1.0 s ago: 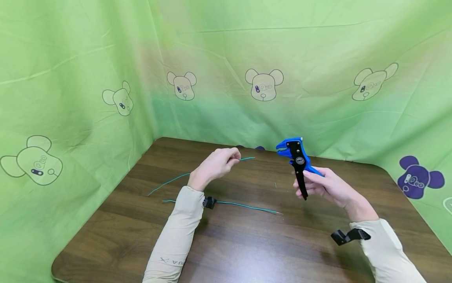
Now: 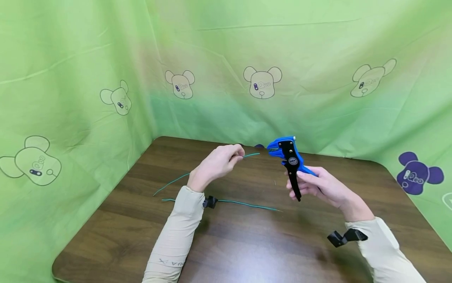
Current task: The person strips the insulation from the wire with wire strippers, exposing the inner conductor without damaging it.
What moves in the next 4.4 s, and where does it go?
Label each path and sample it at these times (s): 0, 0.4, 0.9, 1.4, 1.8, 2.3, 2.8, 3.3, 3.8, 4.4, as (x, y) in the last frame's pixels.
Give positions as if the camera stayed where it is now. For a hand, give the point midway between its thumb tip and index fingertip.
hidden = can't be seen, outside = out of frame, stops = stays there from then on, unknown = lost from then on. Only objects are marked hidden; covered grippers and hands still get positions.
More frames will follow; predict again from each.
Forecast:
blue and black wire stripper: (292, 161) (290, 162) (288, 164) (285, 165) (284, 166) (282, 167) stops
left hand: (254, 158) (256, 159) (258, 159) (259, 160) (261, 160) stops
right hand: (305, 175) (301, 177) (299, 176) (296, 178) (295, 180) (294, 180) (294, 181) (293, 181) (292, 185) (292, 187)

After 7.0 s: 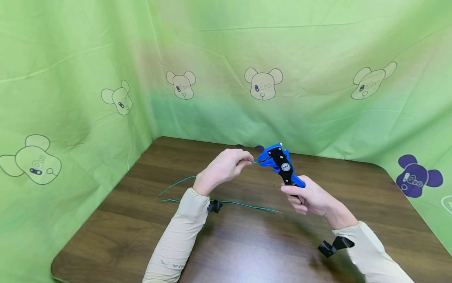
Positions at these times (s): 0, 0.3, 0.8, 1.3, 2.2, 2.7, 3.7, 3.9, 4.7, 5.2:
blue and black wire stripper: (285, 166) (285, 166) (286, 166) (291, 164) (294, 164) (311, 157) (305, 162) stops
green insulated wire: (196, 176) (195, 176) (195, 176) (194, 175) (195, 174) (195, 172) (204, 175) (205, 175) (217, 181) (220, 182)
left hand: (264, 164) (264, 164) (264, 164) (263, 164) (264, 164) (259, 163) (266, 170) (268, 172) (275, 182) (277, 187)
right hand: (297, 191) (297, 191) (298, 191) (302, 190) (308, 190) (322, 183) (320, 184) (320, 185) (320, 169) (320, 170)

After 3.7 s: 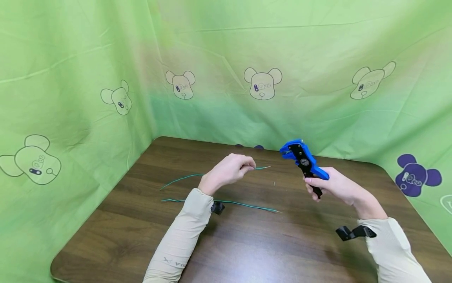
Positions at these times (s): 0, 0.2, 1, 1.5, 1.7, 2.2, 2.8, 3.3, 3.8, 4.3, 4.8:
blue and black wire stripper: (304, 162) (303, 164) (305, 161) (305, 164) (304, 167) (306, 176) (308, 181) (310, 183) (308, 187) stops
green insulated wire: (203, 175) (205, 175) (217, 180) (220, 182) (220, 183) (219, 186) (219, 188) (219, 189) (218, 190) stops
left hand: (266, 170) (268, 171) (275, 182) (276, 186) (275, 188) (275, 193) (273, 194) (274, 197) (271, 199) (271, 198) (271, 192)
right hand: (320, 183) (319, 185) (320, 168) (319, 170) (318, 173) (319, 179) (322, 183) (325, 185) (326, 191) (325, 189) (321, 186)

